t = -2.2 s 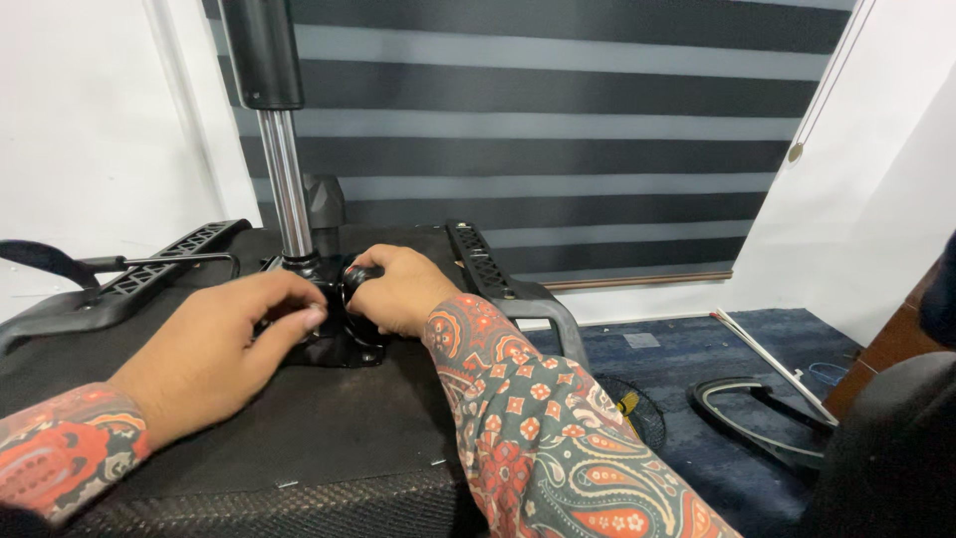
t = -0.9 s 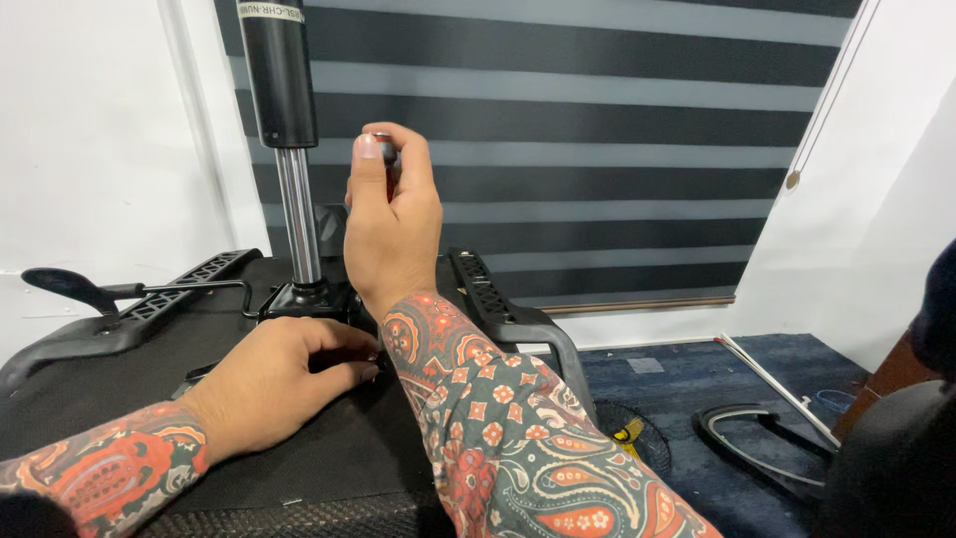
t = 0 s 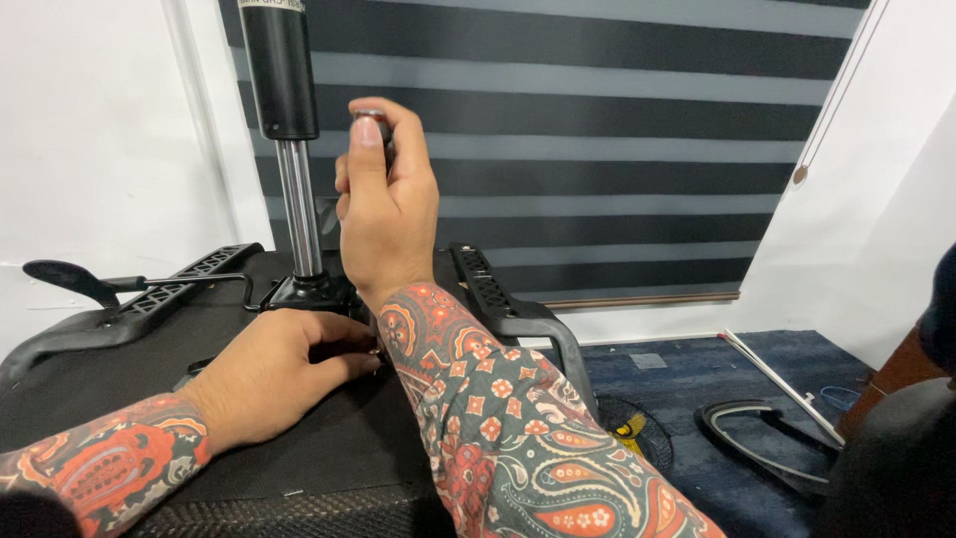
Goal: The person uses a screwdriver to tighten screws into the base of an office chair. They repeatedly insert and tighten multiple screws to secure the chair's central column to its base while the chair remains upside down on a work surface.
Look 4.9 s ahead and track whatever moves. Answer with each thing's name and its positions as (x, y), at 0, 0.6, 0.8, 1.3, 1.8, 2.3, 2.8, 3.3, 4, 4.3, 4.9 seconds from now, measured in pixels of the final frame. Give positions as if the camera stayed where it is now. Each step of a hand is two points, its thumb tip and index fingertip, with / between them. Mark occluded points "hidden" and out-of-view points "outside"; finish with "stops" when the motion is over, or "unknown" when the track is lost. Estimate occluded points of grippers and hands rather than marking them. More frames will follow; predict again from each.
red and black screwdriver: (387, 152) (380, 182) (377, 192) (329, 202) (352, 184) (355, 181) (331, 193) (357, 189) (338, 190) (349, 188) (381, 194)
left hand: (377, 363)/(377, 342) (373, 344)/(377, 339) (366, 338)/(368, 328) (358, 340)/(359, 332) (358, 332)/(356, 332) (353, 328)/(352, 331) (350, 331)/(353, 310) (353, 339)/(356, 332) (359, 349)/(362, 337) (364, 361)/(372, 346) (366, 359)/(351, 345)
right hand: (362, 122)/(347, 112) (383, 114)/(356, 168) (327, 157)/(347, 195) (296, 220)/(315, 238) (342, 203)/(319, 197) (351, 204)/(331, 208) (309, 230)/(337, 220) (326, 217)/(331, 226) (320, 222)/(322, 224) (335, 216)/(323, 227) (333, 210)/(335, 231)

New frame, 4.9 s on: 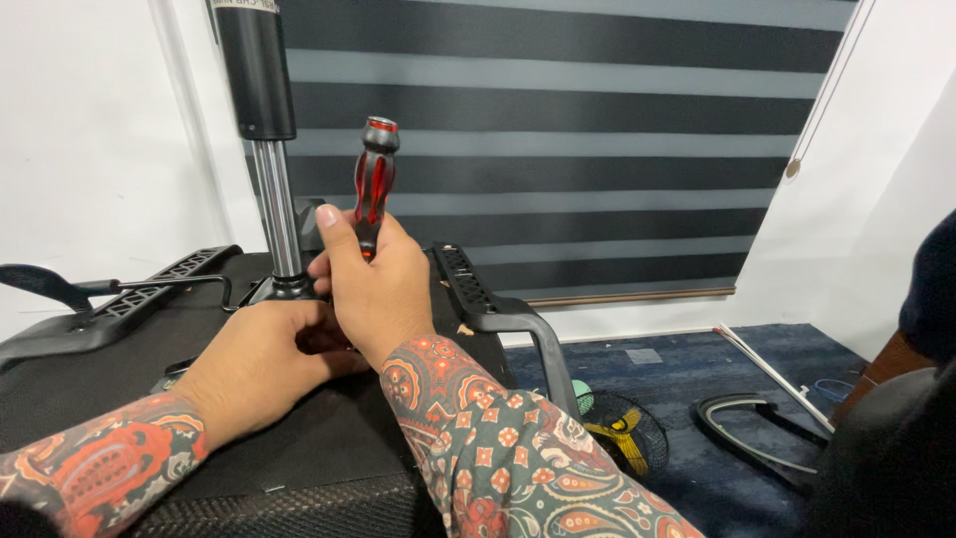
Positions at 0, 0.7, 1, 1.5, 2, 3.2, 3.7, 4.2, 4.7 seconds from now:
red and black screwdriver: (372, 194) (361, 193) (321, 191) (330, 193) (303, 205) (423, 213) (408, 214) (390, 194) (379, 189)
left hand: (360, 359)/(344, 345) (356, 359)/(371, 340) (352, 357)/(341, 340) (354, 349)/(355, 344) (350, 348)/(342, 349) (367, 362)/(368, 341) (354, 362)/(357, 338) (356, 367)/(358, 342) (355, 366)/(355, 348)
right hand: (324, 211)/(327, 232) (324, 212)/(329, 242) (312, 225)/(331, 224) (338, 218)/(314, 235) (338, 228)/(326, 244) (398, 217)/(392, 244) (383, 215)/(382, 250) (361, 203)/(351, 228) (356, 207)/(345, 230)

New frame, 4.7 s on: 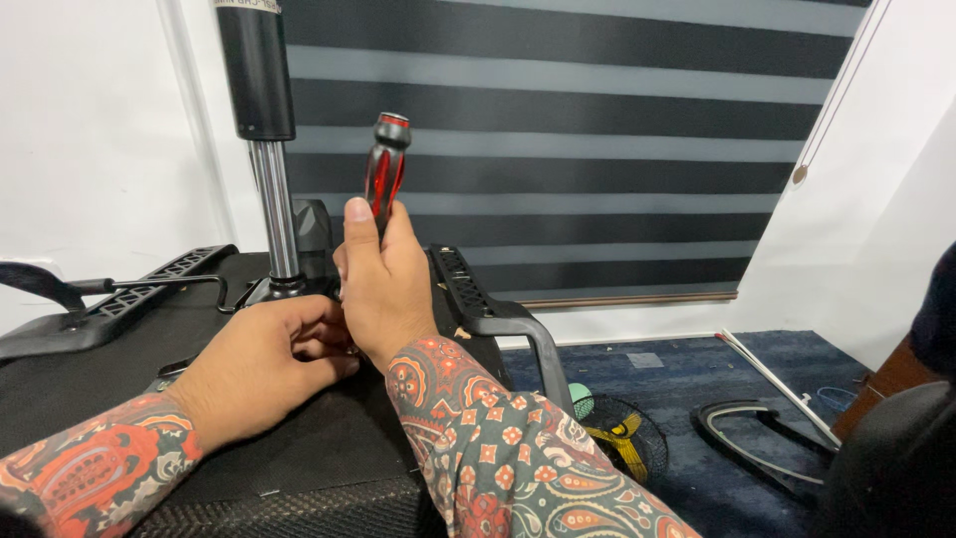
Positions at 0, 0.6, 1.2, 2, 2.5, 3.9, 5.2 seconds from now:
red and black screwdriver: (382, 188) (357, 191) (326, 188) (335, 187) (339, 186) (339, 191) (389, 191)
left hand: (356, 367)/(355, 348) (350, 337)/(362, 347) (341, 339)/(333, 337) (342, 336)/(349, 329) (352, 335)/(348, 325) (369, 363)/(363, 350) (357, 363)/(352, 351)
right hand: (358, 207)/(348, 229) (332, 215)/(327, 229) (312, 223)/(307, 247) (325, 220)/(310, 232) (333, 215)/(325, 233) (330, 222)/(321, 233) (355, 209)/(345, 225)

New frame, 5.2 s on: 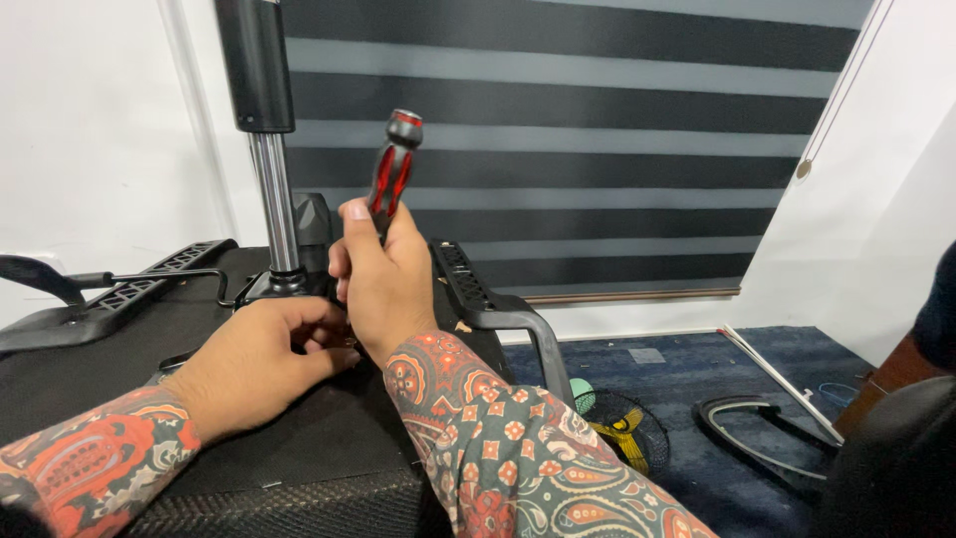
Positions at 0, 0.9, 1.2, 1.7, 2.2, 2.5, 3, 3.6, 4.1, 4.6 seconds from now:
red and black screwdriver: (388, 187) (352, 190) (302, 191) (297, 196) (312, 196) (304, 198) (320, 195) (340, 194) (294, 215) (403, 197)
small metal screw: hidden hidden hidden (353, 359) (349, 359) (348, 360) (348, 361) (349, 361) (365, 368) (347, 341)
left hand: (357, 358)/(351, 347) (343, 336)/(347, 337) (343, 336)/(337, 334) (353, 330)/(352, 334) (350, 332)/(339, 358) (343, 329)/(330, 334) (337, 330)/(328, 347) (347, 331)/(340, 345) (359, 354)/(367, 345) (374, 377)/(381, 357)
right hand: (355, 204)/(345, 221) (318, 217)/(333, 230) (291, 248)/(319, 229) (313, 274)/(327, 241) (321, 279)/(329, 265) (322, 284)/(330, 244) (323, 283)/(335, 243) (321, 279)/(335, 236) (339, 275)/(332, 244) (411, 252)/(402, 243)

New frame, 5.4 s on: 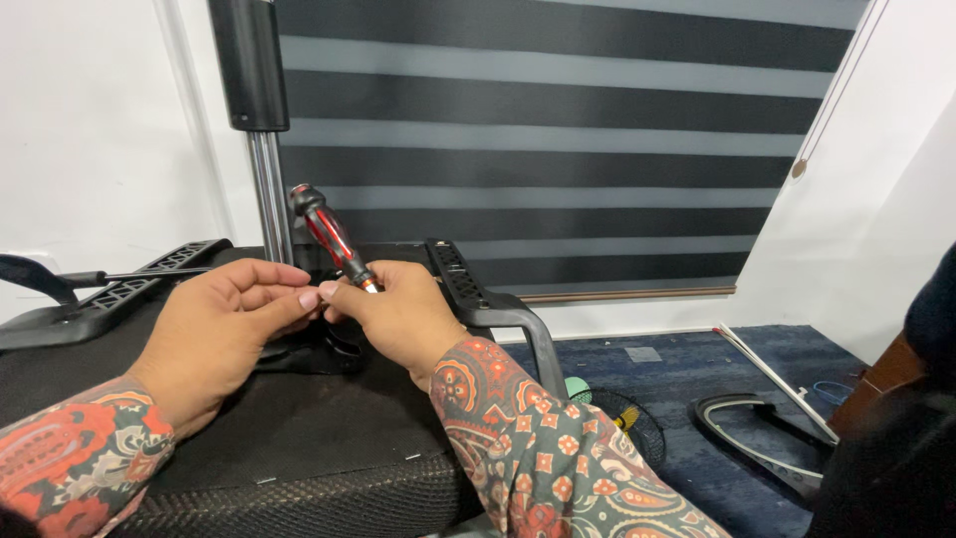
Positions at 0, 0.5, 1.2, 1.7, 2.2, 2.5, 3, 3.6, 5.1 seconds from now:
red and black screwdriver: (338, 245) (334, 276) (324, 283) (310, 292) (308, 290) (311, 296) (312, 295) (315, 299) (324, 289)
small metal screw: (318, 297) (343, 356) (341, 353) (340, 356) (339, 359) hidden hidden hidden (340, 361)
left hand: (301, 294)/(309, 285) (327, 350)/(344, 333) (334, 346)/(342, 344) (338, 357)/(331, 356) (330, 358)/(338, 345) (317, 348)/(333, 332) (321, 347)/(332, 338) (320, 351)/(332, 346) (341, 344)/(335, 349)
right hand: (326, 289)/(334, 308) (338, 319)/(357, 337) (330, 327)/(345, 339) (321, 340)/(343, 320) (338, 346)/(348, 318) (324, 348)/(339, 323) (329, 350)/(347, 322) (328, 350)/(346, 324) (335, 339)/(358, 324)

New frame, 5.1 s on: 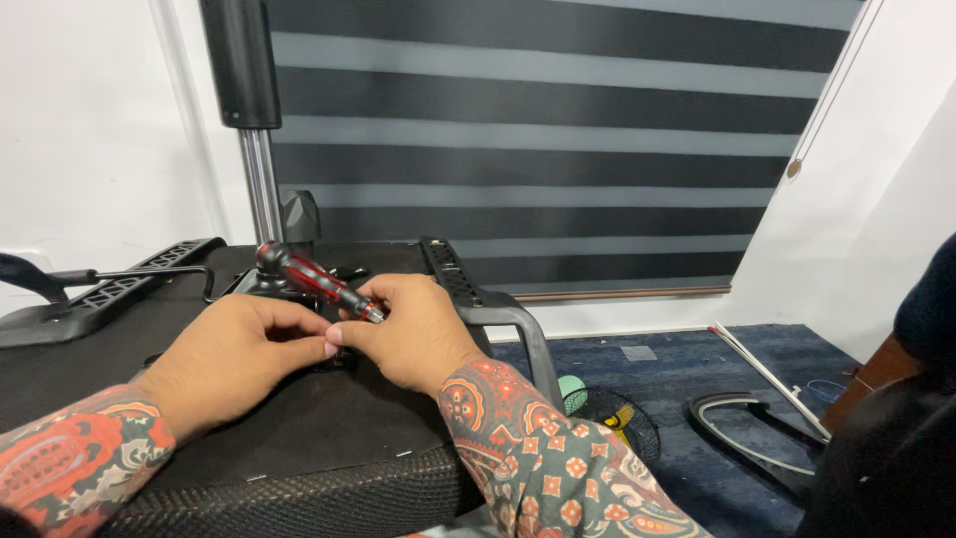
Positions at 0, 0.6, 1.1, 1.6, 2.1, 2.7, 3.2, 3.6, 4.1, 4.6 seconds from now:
red and black screwdriver: (323, 285) (311, 297) (313, 296) (315, 293) (313, 291) (310, 294) (312, 294) (309, 292) (304, 298) (312, 293)
left hand: (340, 340)/(333, 345) (320, 353)/(317, 354) (314, 348)/(316, 349) (311, 342)/(315, 345) (305, 324)/(313, 331) (315, 347)/(310, 333) (305, 347)/(309, 341) (317, 350)/(328, 337) (310, 353)/(325, 345) (304, 345)/(320, 340)
right hand: (333, 336)/(357, 321) (317, 346)/(350, 338) (321, 347)/(360, 351) (319, 343)/(340, 341) (320, 351)/(357, 347) (309, 347)/(335, 339) (318, 342)/(348, 345) (311, 346)/(331, 340) (316, 357)/(357, 355) (315, 348)/(337, 342)

